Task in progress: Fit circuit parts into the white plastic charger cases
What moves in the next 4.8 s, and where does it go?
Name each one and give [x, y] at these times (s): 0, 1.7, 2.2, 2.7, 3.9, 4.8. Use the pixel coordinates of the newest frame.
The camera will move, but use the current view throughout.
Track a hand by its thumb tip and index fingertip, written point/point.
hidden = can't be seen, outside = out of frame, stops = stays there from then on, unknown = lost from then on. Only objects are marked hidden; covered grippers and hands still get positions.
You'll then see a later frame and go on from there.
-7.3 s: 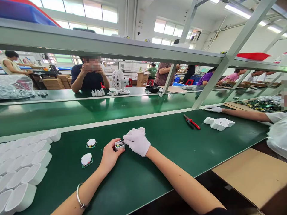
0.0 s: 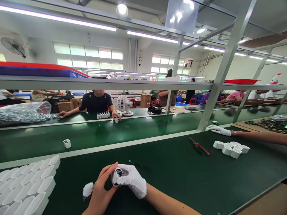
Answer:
black tweezers: [138, 165] hidden [143, 137] hidden [124, 170] [127, 167]
right hand: [115, 184]/[115, 176] [135, 165]/[140, 166] [144, 145]/[144, 139] [125, 166]/[123, 166] [125, 168]/[126, 172] [126, 166]/[126, 172]

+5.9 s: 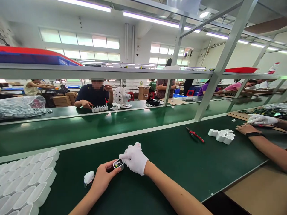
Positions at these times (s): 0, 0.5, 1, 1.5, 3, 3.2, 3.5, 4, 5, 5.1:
white plastic charger case: [118, 165] [120, 165] [121, 165] [120, 166] [122, 129] [122, 129] [122, 129] [122, 129] [104, 128] [106, 129]
white plastic charger case: hidden hidden hidden hidden hidden hidden [97, 159] [101, 159] [104, 157] [104, 157]
circuit board with white top: [118, 164] [120, 163] [121, 163] [120, 165] [122, 128] [122, 128] [122, 128] [122, 128] hidden hidden
circuit board with white top: [89, 178] [89, 178] [89, 178] [89, 178] [89, 178] [100, 170] [114, 162] [116, 161] [114, 165] [114, 165]
black tweezers: [123, 159] [126, 157] [125, 158] hidden [137, 150] stops
right hand: [124, 157]/[125, 161] [125, 155]/[126, 159] [125, 157]/[126, 160] [130, 148]/[128, 151] [97, 176]/[95, 156] [90, 192]/[91, 182] [112, 169]/[111, 155] [118, 168]/[112, 156] [108, 122]/[107, 123] [110, 125]/[108, 124]

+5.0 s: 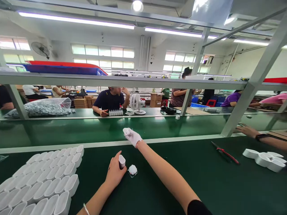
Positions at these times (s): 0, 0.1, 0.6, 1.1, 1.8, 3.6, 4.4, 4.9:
white plastic charger case: [126, 132] [130, 133] [131, 135] [127, 158] [131, 149] [128, 136] stops
white plastic charger case: [122, 161] [122, 161] [122, 162] [123, 164] [123, 164] [127, 166] [135, 172] [135, 174]
left hand: [123, 166]/[122, 151] [123, 166]/[122, 151] [124, 165]/[122, 151] [124, 151]/[124, 151] [122, 151]/[120, 147] [126, 169]/[131, 152] [133, 174]/[137, 159] [133, 176]/[138, 161]
right hand: [127, 127]/[125, 127] [129, 129]/[127, 128] [130, 130]/[128, 128] [126, 154]/[123, 155] [122, 150]/[123, 150] [133, 169]/[129, 165] [135, 175]/[131, 168] [133, 172]/[132, 170]

